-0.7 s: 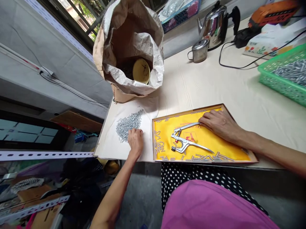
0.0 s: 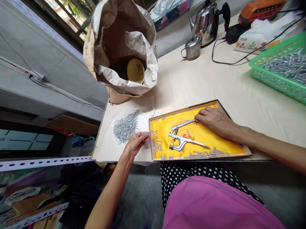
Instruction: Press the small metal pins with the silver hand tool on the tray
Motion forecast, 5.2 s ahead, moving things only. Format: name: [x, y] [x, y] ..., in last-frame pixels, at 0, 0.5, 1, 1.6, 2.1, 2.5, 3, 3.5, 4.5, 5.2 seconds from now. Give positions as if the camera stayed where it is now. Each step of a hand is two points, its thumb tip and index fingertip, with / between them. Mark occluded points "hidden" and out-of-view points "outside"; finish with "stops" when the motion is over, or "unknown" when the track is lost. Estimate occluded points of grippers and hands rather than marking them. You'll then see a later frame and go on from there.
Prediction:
silver hand press pliers: [182, 137] [181, 135] [183, 135] [186, 136] [190, 136] [191, 138] [190, 140] [185, 136] [190, 130] [196, 130]
left hand: [151, 133]/[149, 135] [179, 139]/[172, 144] [179, 143]/[172, 146] [181, 145]/[179, 148] [186, 146]/[182, 149] [182, 147]/[182, 150] [184, 149]/[181, 152] [186, 137]/[184, 123] [194, 133]/[191, 119] [199, 131]/[195, 129]
right hand: [199, 119]/[198, 121] [197, 119]/[198, 120] [199, 118]/[198, 120] [200, 116]/[201, 118] [205, 116]/[205, 119] [206, 149]/[198, 123] [203, 144]/[195, 126] [187, 137]/[183, 122] [197, 132]/[191, 117] [199, 129]/[202, 127]

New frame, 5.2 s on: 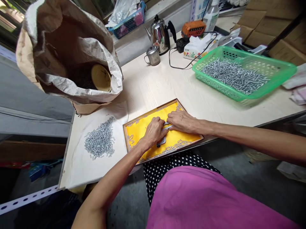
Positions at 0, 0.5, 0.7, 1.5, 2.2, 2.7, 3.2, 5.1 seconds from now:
silver hand press pliers: [166, 128] [164, 128] [160, 128] [152, 132] [142, 123] [168, 109] [171, 107] [159, 120]
left hand: [168, 129]/[165, 128] [166, 132]/[165, 129] [165, 135]/[167, 135] [134, 129]/[135, 133] [125, 143]/[121, 138] [124, 148]/[128, 150] [116, 140]/[121, 141] unknown
right hand: [168, 127]/[170, 125] [167, 129]/[162, 120] [168, 120]/[166, 119] [169, 119]/[171, 119] [173, 116]/[171, 115] [193, 115]/[194, 117] [194, 114]/[194, 116] [185, 119]/[185, 120]

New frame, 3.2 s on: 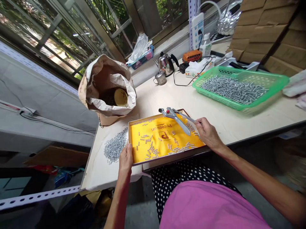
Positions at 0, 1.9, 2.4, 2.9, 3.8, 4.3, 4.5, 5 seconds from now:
silver hand press pliers: [175, 117] [166, 128] [166, 128] [166, 129] [161, 135] [157, 138] [158, 145] [157, 146]
yellow-lined tray: [166, 137] [166, 141] [167, 140] [167, 140] [155, 136] [160, 138] [164, 138] [165, 136]
right hand: [195, 122]/[196, 125] [188, 127]/[189, 128] [188, 127]/[188, 128] [188, 128]/[188, 128] [182, 124]/[182, 124] [171, 124]/[173, 125] [166, 129]/[170, 131] [163, 131]/[163, 132]

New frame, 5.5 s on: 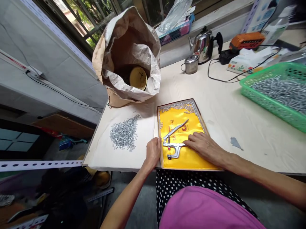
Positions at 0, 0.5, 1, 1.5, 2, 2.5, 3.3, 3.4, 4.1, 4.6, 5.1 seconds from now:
silver hand press pliers: [175, 144] [175, 143] [177, 143] [177, 143] [177, 143] [177, 143] [177, 144] [177, 144] [184, 142] [184, 141] [178, 141]
left hand: [159, 139]/[160, 147] [135, 133]/[133, 135] [134, 135]/[135, 136] [156, 141]/[156, 141] [173, 150]/[173, 154] [172, 152]/[173, 156] [172, 153]/[174, 158] [172, 153]/[173, 158] [184, 144]/[182, 139] [184, 145]/[184, 140] [180, 147]/[182, 143]
right hand: [188, 145]/[184, 145] [190, 142]/[189, 145] [190, 142]/[189, 143] [190, 142]/[190, 143] [191, 142]/[190, 144] [193, 143]/[191, 145] [185, 144]/[180, 130] [186, 144]/[183, 131] [187, 141]/[188, 138] [187, 146]/[186, 134] [185, 127]/[185, 129]

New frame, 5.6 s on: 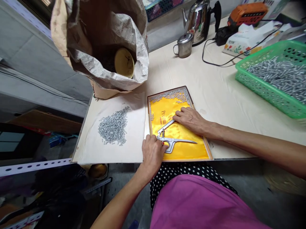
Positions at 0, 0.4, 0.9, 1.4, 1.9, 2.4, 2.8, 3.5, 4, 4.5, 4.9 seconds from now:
silver hand press pliers: [169, 137] [169, 139] [169, 139] [169, 138] [169, 137] [170, 133] [171, 134] [171, 135] [178, 136] [179, 134] [179, 134]
left hand: [165, 145]/[162, 148] [149, 125]/[147, 124] [124, 126]/[127, 127] [126, 125]/[128, 127] [162, 143]/[161, 144] [163, 143]/[165, 146] [164, 145]/[166, 148] [164, 146]/[166, 148] [179, 139]/[178, 122] [179, 136]/[178, 130] [179, 136]/[178, 132]
right hand: [178, 120]/[177, 121] [178, 120]/[176, 121] [178, 120]/[176, 121] [178, 120]/[176, 121] [177, 119]/[176, 121] [177, 116]/[176, 118] [178, 116]/[177, 119] [181, 139]/[174, 120] [182, 137]/[178, 125] [183, 131]/[182, 131] [181, 133]/[181, 132]

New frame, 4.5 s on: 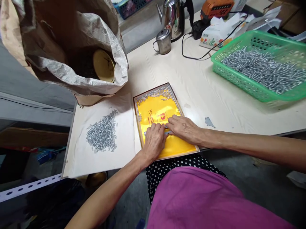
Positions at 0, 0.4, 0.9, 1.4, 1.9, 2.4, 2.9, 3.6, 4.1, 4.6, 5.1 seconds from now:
silver hand press pliers: [167, 132] [167, 132] [158, 133] [157, 139] [157, 133] [157, 146] [157, 134] [159, 134] [159, 135] [159, 135] [165, 135]
left hand: [167, 134]/[165, 128] [167, 133]/[165, 130] [170, 141]/[171, 143] [128, 133]/[130, 132] [115, 124]/[117, 125] [117, 125]/[119, 126] [149, 139]/[149, 141] [153, 143]/[154, 147] [155, 144]/[155, 148] [155, 143]/[155, 147] [167, 137]/[166, 124]
right hand: [170, 128]/[169, 129] [169, 130]/[169, 129] [164, 118]/[165, 119] [165, 141]/[168, 138] [172, 134]/[171, 140] [167, 144]/[170, 148] [169, 134]/[170, 137] [171, 134]/[171, 138] [168, 138]/[162, 124] [167, 137]/[161, 119] [168, 136]/[164, 125]

